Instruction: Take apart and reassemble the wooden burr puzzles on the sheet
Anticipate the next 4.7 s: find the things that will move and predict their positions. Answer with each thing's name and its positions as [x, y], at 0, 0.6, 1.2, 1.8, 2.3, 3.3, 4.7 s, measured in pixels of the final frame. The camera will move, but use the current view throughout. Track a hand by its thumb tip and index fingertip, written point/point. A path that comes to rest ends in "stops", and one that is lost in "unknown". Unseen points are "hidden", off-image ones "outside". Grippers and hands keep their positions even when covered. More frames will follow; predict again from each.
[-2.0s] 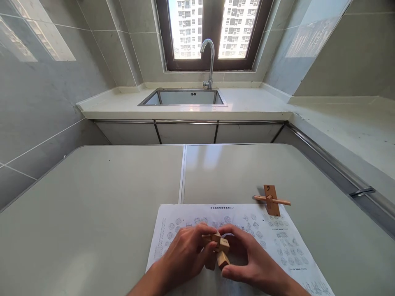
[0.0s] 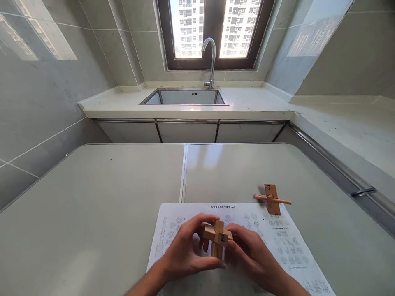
light wooden block burr puzzle: [218, 238] [219, 240] [226, 223] [250, 200] stops
left hand: [224, 270]/[220, 223] [224, 264]/[226, 222] [221, 252]/[217, 208] [217, 238]/[215, 210] [215, 228]/[209, 236] [216, 236]/[202, 247] [216, 236]/[202, 247]
right hand: [225, 240]/[222, 246] [227, 240]/[230, 257] [235, 223]/[227, 242] [251, 204]/[245, 209] [238, 212]/[237, 226] [219, 246]/[225, 258] [221, 242]/[226, 254]

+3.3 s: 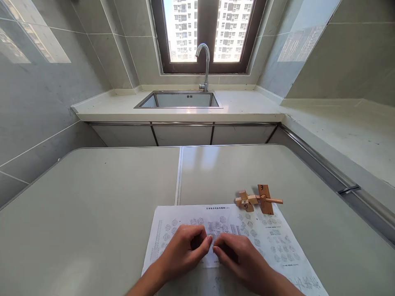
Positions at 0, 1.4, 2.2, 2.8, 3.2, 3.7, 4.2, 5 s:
brown slat with T-shaped slot: [265, 199] [265, 199] [265, 199] [265, 195] [268, 196] [222, 235] [216, 223] [215, 222]
brown slat with side notch: [267, 200] [267, 200] [267, 200] [268, 199] [268, 196] [222, 234] [216, 224] [215, 223]
brown slat with closed oval slot: [264, 198] [264, 198] [264, 198] [264, 198] [268, 195] [222, 234] [216, 223] [215, 222]
left hand: [211, 238]/[198, 250] [211, 238]/[197, 250] [211, 238]/[198, 250] [212, 238]/[197, 250] [212, 237]/[198, 251] [209, 235]/[214, 233] [206, 232]/[211, 229] [204, 232]/[210, 228]
right hand: [215, 248]/[221, 260] [216, 244]/[221, 256] [255, 204]/[259, 231] [263, 199]/[268, 215] [255, 203]/[256, 225] [225, 250]/[241, 281] [224, 228]/[227, 253] [225, 230]/[222, 253]

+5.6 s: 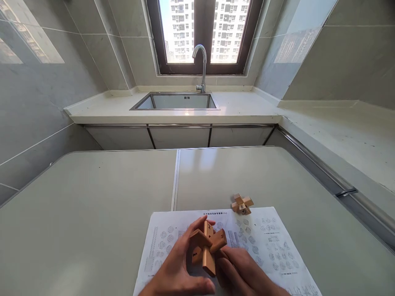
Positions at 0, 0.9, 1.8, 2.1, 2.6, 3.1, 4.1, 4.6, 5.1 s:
brown slat with T-shaped slot: [208, 245] [213, 240] [216, 234] [216, 236] [215, 235] [217, 237] [212, 252] [211, 250] [219, 259]
brown slat with side notch: [208, 245] [213, 240] [216, 234] [216, 236] [215, 236] [217, 237] [211, 254] [210, 245] [212, 241]
brown slat with closed oval slot: [208, 244] [213, 239] [215, 231] [215, 233] [215, 233] [217, 234] [212, 258] [210, 252] [211, 252]
left hand: [214, 291]/[208, 219] [220, 283]/[208, 219] [207, 238]/[209, 258] [206, 239]/[208, 258] [206, 238]/[206, 259] [208, 240]/[210, 258] [212, 262]/[209, 247] [214, 254]/[209, 246] [206, 252]/[214, 252]
right hand: [217, 257]/[226, 278] [220, 244]/[216, 256] [224, 235]/[217, 245] [226, 239]/[218, 248] [226, 242]/[218, 250] [236, 257]/[218, 248] [219, 268]/[224, 267] [217, 254]/[222, 270] [222, 260]/[226, 275]

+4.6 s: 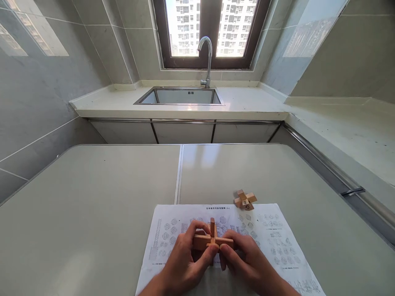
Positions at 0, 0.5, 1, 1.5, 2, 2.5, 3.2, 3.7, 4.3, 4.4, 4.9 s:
brown slat with T-shaped slot: [214, 242] [221, 250] [205, 279] [201, 272] [204, 262] [209, 266] stops
brown slat with side notch: [213, 237] [215, 232] [213, 229] [204, 230] [206, 229] [218, 237] [220, 242] [220, 243] [219, 246] [222, 245] [221, 227]
brown slat with closed oval slot: [213, 243] [214, 242] [214, 232] [201, 222] [204, 220] [216, 227] [208, 219] [208, 219] [197, 210] [191, 205] [202, 268]
left hand: [217, 245]/[211, 238] [209, 242]/[217, 243] [211, 239]/[212, 231] [201, 222]/[199, 224] [196, 219]/[192, 223] [205, 238]/[204, 239] [199, 231]/[197, 236] [196, 227]/[195, 230] [189, 221]/[187, 226] [186, 216]/[183, 221] [210, 242]/[207, 244]
right hand: [220, 245]/[224, 261] [224, 251]/[228, 265] [217, 273]/[224, 277] [216, 263]/[218, 268] [218, 254]/[219, 257] [224, 238]/[224, 251] [223, 242]/[231, 261] [224, 243]/[233, 261] [223, 247]/[233, 263] [223, 245]/[233, 262] [221, 233]/[231, 249]

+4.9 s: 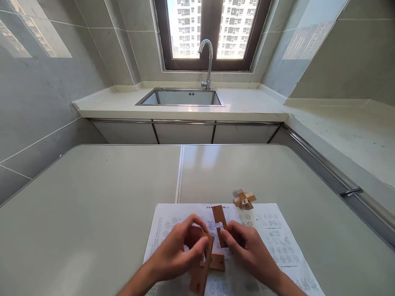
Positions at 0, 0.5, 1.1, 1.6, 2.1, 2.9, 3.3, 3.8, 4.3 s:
brown slat with T-shaped slot: [214, 261] [214, 261] [204, 245] [202, 246] [207, 251] [164, 218] stops
brown slat with side notch: [221, 225] [220, 224] [215, 221] [204, 229] [212, 236] [163, 207] stops
brown slat with closed oval slot: [202, 264] hidden hidden [201, 283] [204, 278] [164, 230] stops
left hand: [210, 239]/[207, 241] outside [192, 251]/[197, 251] [206, 275]/[200, 279] [215, 295]/[217, 239] [196, 237]/[197, 228] [203, 248]/[201, 257] [200, 243]/[197, 257] [197, 248]/[193, 251]
right hand: [221, 231]/[231, 247] [220, 230]/[231, 245] [220, 232]/[215, 232] [219, 233]/[211, 228] [222, 234]/[211, 228] [222, 234]/[214, 230] [223, 233]/[216, 235] [223, 227]/[218, 229] [224, 223]/[219, 227]

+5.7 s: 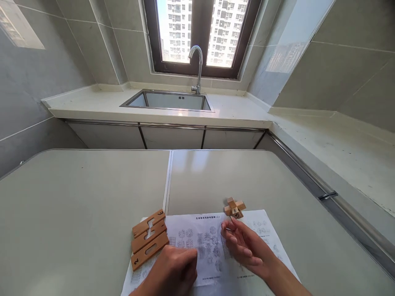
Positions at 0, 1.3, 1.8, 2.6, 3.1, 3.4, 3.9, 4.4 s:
light wooden block burr puzzle: [235, 208] [232, 211] [222, 263] [206, 276] [209, 278] [206, 277] [205, 268] [204, 265]
left hand: [189, 267]/[184, 276] [191, 262]/[187, 274] outside/[204, 236] outside/[211, 256] outside/[213, 255] outside/[208, 263] outside/[203, 262] outside/[205, 258]
right hand: [231, 218]/[224, 227] [231, 217]/[235, 237] outside [213, 293]/outside [218, 280]/outside [212, 286]/[216, 295] [209, 270]/[214, 282] [206, 279]/[203, 270]

